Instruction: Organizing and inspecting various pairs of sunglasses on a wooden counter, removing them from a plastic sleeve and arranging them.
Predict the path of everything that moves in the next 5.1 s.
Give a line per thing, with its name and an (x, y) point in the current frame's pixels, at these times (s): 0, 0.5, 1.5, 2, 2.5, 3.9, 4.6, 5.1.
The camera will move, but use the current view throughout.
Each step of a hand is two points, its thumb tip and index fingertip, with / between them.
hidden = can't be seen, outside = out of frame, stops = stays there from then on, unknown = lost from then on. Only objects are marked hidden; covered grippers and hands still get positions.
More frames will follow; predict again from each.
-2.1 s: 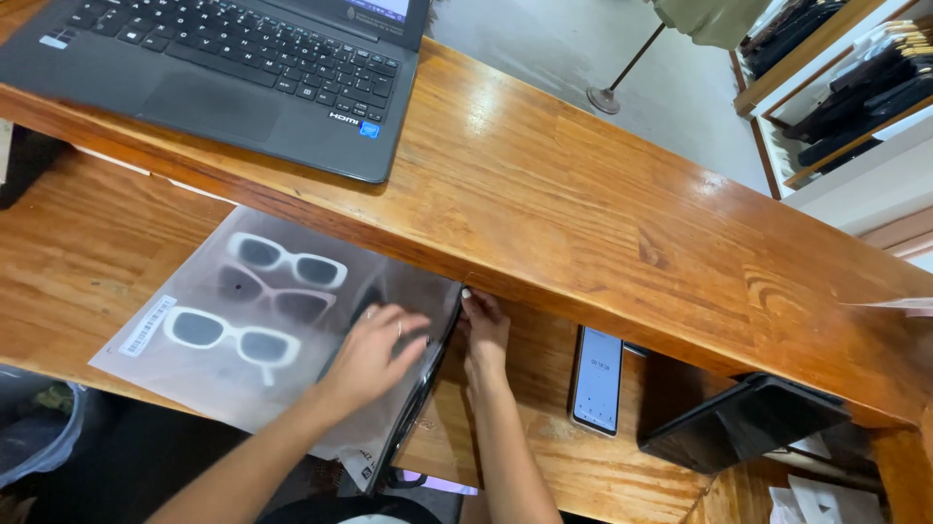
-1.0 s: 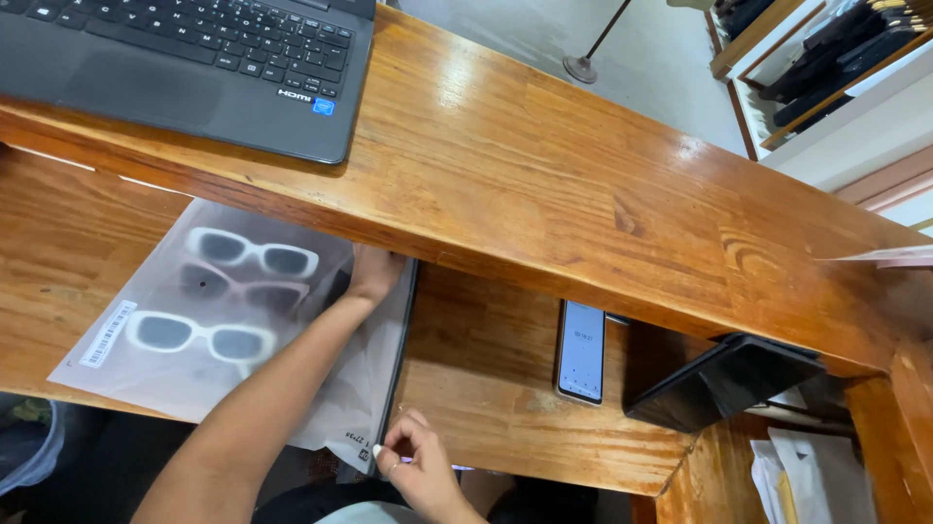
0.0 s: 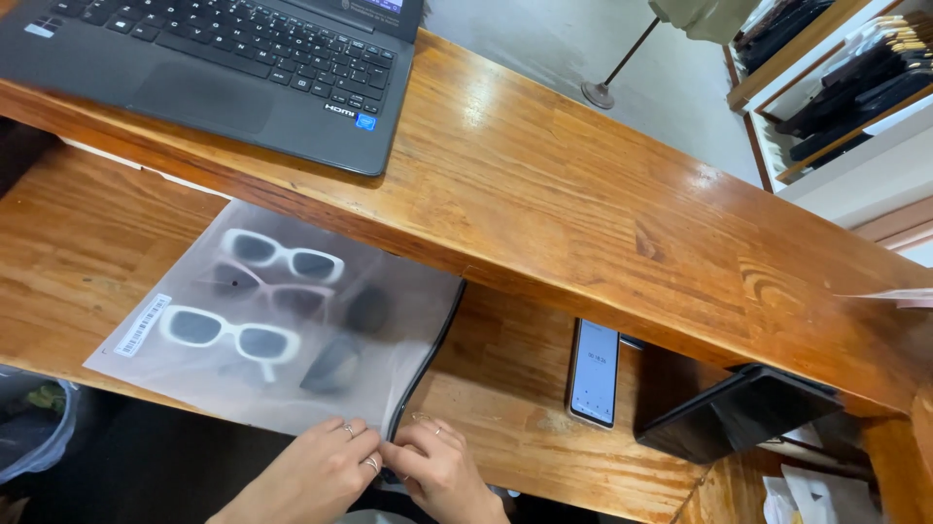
black sunglasses: (350, 339) (350, 339) (350, 339) (350, 339) (350, 339) (524, 362) (491, 313) (493, 317)
left hand: (360, 466)/(360, 472) (356, 481)/(346, 490) (366, 472)/(359, 477) (409, 412)/(400, 401) (386, 396)/(407, 363) (347, 383)/(373, 339) (354, 396)/(372, 354) (369, 398)/(388, 351)
right hand: (411, 449)/(385, 454) (419, 393)/(410, 382) (427, 385)/(438, 368) (415, 390)/(429, 381) (416, 381)/(411, 379) (573, 372)/(582, 373) (530, 320)/(543, 318) (501, 342)/(501, 329)

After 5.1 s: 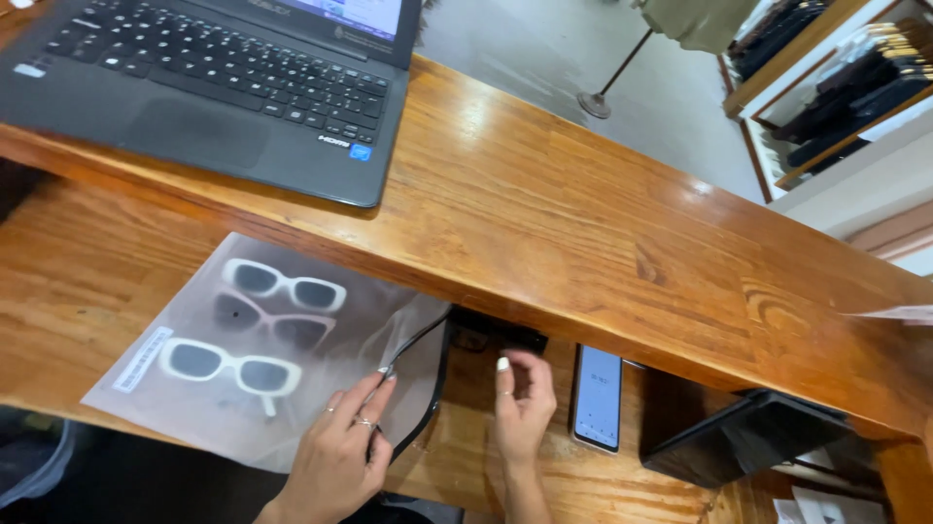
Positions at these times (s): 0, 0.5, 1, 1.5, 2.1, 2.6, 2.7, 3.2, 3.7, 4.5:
white rectangular sunglasses: (230, 367) (230, 367) (238, 391) (380, 400) (503, 384) (490, 379) stops
pink cat-eye sunglasses: (270, 322) (270, 322) (270, 322) (270, 322) (270, 322) (270, 322) (270, 322) (261, 318) (269, 321) (398, 394)
left hand: (372, 429)/(391, 380) (394, 432)/(425, 391) (375, 416)/(404, 380) (361, 416)/(386, 375) (349, 395)/(376, 366) (366, 404)/(386, 379) (366, 404)/(391, 385) (389, 423)/(408, 386) (380, 426)/(401, 387) (361, 412)/(383, 378)
right hand: (506, 367)/(505, 354) (363, 393)/(352, 395) (340, 388)/(344, 397) (422, 402)/(418, 374) (546, 392)/(548, 385) (527, 389)/(544, 375) (529, 390)/(539, 379) (376, 392)/(370, 396) (363, 374)/(360, 372) (436, 388)/(438, 374)

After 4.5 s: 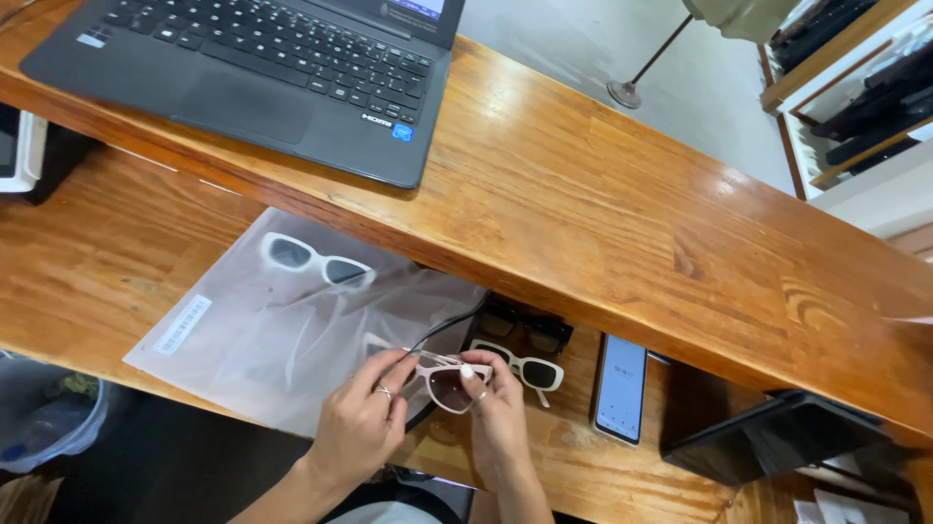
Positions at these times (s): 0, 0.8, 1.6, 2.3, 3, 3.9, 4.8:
pink cat-eye sunglasses: (426, 374) (498, 417) stops
white rectangular sunglasses: (318, 262) (318, 262) (307, 254) (325, 300) (558, 388) (546, 414) (580, 397)
left hand: (389, 390)/(412, 358) (371, 372)/(397, 348) (405, 404)/(429, 363) (401, 401)/(418, 356) (416, 408)/(414, 371) (456, 395)/(456, 343) (434, 416)/(436, 401)
right hand: (462, 371)/(463, 358) (543, 414)/(549, 402) (377, 290)/(359, 286) (366, 312)/(390, 325) (608, 419)/(604, 404) (566, 459)/(566, 450) (574, 441)/(580, 441)

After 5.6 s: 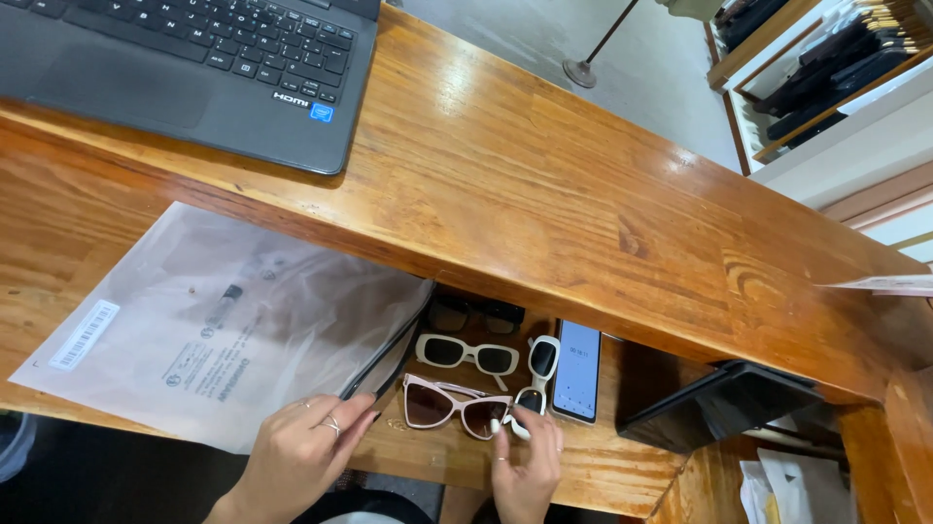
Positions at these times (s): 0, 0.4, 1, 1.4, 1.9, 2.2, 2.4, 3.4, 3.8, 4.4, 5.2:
translucent plastic zip sleeve: (226, 329) (226, 329) (226, 329) (226, 329) (226, 329) (226, 329) (226, 329) (226, 329) (226, 329) (226, 329) (236, 349)
pink cat-eye sunglasses: (458, 406) (455, 407) (456, 444) (455, 446) (451, 416) (454, 408) (453, 409) (445, 438) (452, 453) (459, 440) (389, 377)
left hand: (369, 412)/(370, 400) (414, 442)/(421, 418) (420, 424)/(417, 443) (401, 432)/(409, 438) (381, 417)/(396, 405) (388, 430)/(392, 428) (393, 445)/(396, 435) (402, 424)/(414, 420) (407, 444)/(419, 433) (397, 406)/(408, 368) (343, 431)/(382, 380)
right hand: (496, 428)/(513, 409) (452, 422)/(463, 394) (471, 443)/(475, 441) (489, 465)/(523, 409) (522, 440)/(522, 430) (522, 444)/(532, 450) (521, 447)/(533, 449) (482, 446)/(484, 429) (493, 439)/(483, 435) (519, 441)/(508, 418) (414, 371)/(405, 359)

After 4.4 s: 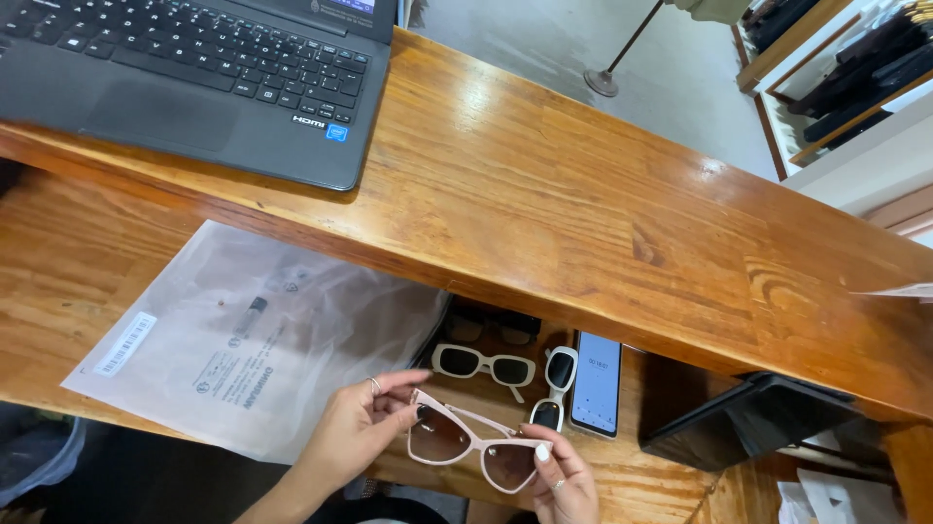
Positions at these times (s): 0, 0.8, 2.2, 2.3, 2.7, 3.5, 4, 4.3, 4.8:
translucent plastic zip sleeve: (255, 342) (262, 354) (237, 353) stops
white rectangular sunglasses: (484, 365) (484, 365) (481, 373) (480, 380) (469, 432) (472, 434) (479, 410) (477, 439) (477, 457)
pink cat-eye sunglasses: (475, 447) (403, 386) (265, 295) stops
left hand: (414, 412)/(425, 375) (362, 436)/(400, 387) (408, 439)/(414, 432) (407, 432)/(414, 418) (433, 441)/(438, 407) (420, 431)/(440, 405) (408, 418)/(418, 415) (422, 423)/(427, 394) (435, 458)/(456, 419)
right hand: (538, 450)/(527, 427) (431, 378)/(423, 366) (487, 386)/(488, 361) (489, 389)/(489, 379) (477, 433)/(483, 437) (536, 448)/(546, 431) (552, 464)/(563, 448) (561, 458)/(568, 435) (566, 437)/(570, 414)

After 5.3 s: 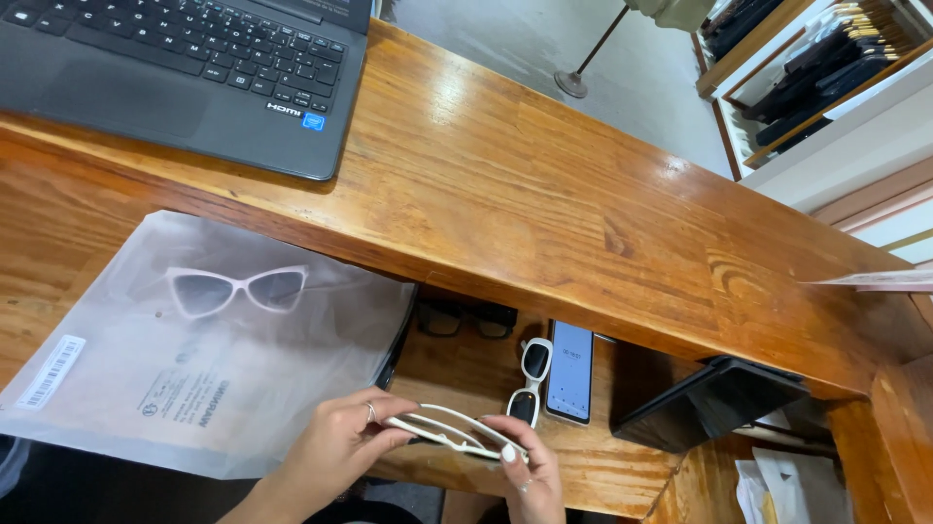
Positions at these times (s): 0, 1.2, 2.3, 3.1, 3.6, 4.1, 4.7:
white rectangular sunglasses: (449, 437) (425, 381) (219, 307) stops
white rectangular sunglasses: (531, 384) (531, 384) (531, 384) (525, 386) (457, 418) stops
left hand: (410, 434)/(422, 410) (320, 415)/(343, 369) (325, 438)/(363, 385) (390, 442)/(390, 436) (419, 431)/(418, 383) (414, 429)/(419, 385) (407, 415)/(412, 377)
right hand: (504, 446)/(486, 419) (475, 387)/(469, 374) (305, 312)/(314, 316) (520, 391)/(543, 385) (464, 428)/(459, 430) (485, 441)/(511, 411) (536, 442)/(537, 422)

